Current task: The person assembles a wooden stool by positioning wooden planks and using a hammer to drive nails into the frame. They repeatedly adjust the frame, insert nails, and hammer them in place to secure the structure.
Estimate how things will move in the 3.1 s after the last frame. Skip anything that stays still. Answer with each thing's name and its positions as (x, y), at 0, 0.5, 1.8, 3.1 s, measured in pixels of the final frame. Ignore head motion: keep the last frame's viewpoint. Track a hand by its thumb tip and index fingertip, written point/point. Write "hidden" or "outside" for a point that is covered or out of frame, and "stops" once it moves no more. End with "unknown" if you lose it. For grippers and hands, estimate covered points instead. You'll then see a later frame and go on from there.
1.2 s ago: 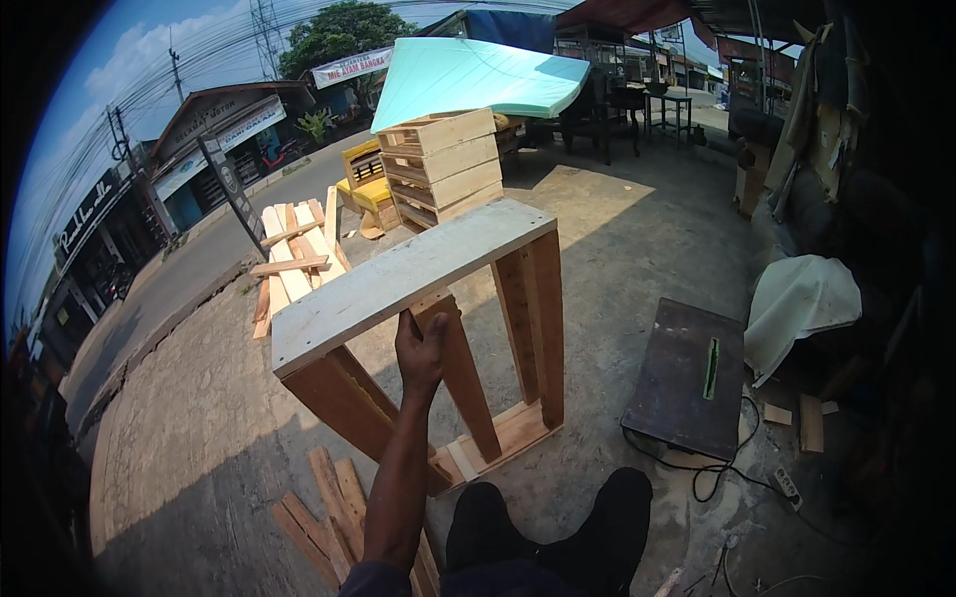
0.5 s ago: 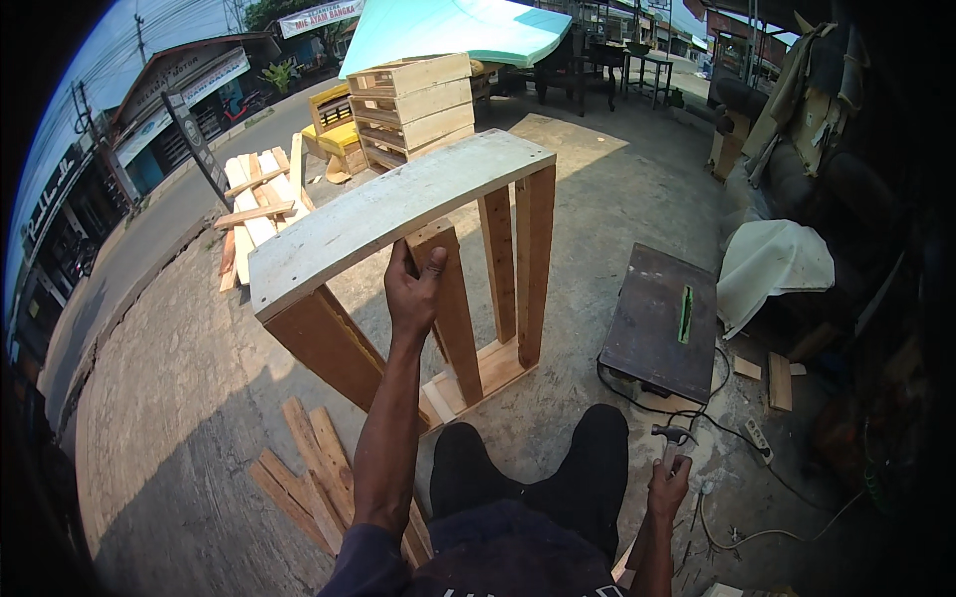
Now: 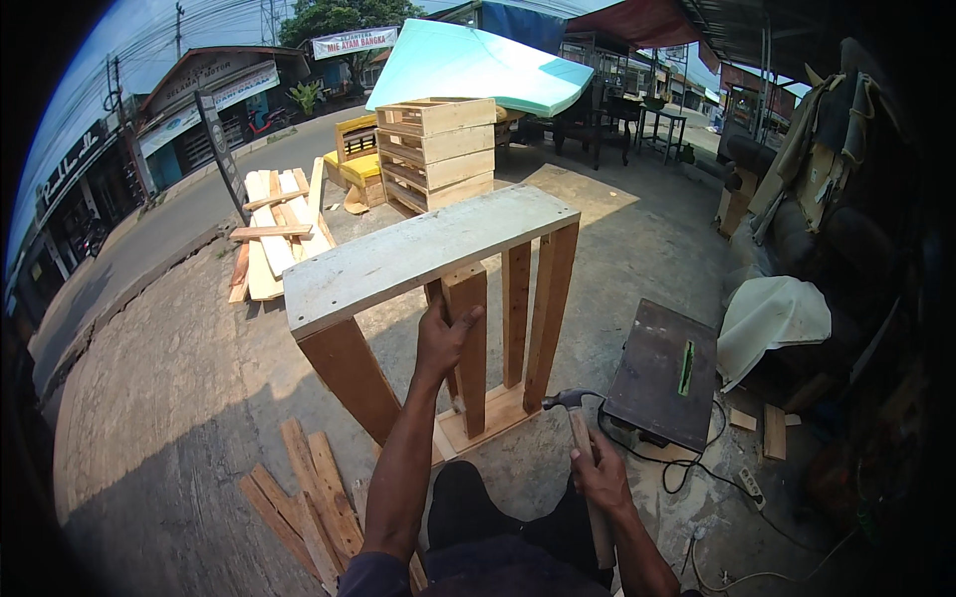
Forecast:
claw hammer with wooden handle: (581, 440) (525, 278) (521, 331) (463, 325)
short wooden plank: (471, 351) (470, 353) (466, 346) (459, 295)
left hand: (480, 307)/(465, 285) (483, 317)/(465, 295) (465, 311)/(453, 294) (446, 315)/(442, 301)
right hand: (572, 447)/(579, 434) (537, 307)/(554, 289) (506, 351)/(521, 337) (464, 350)/(480, 338)

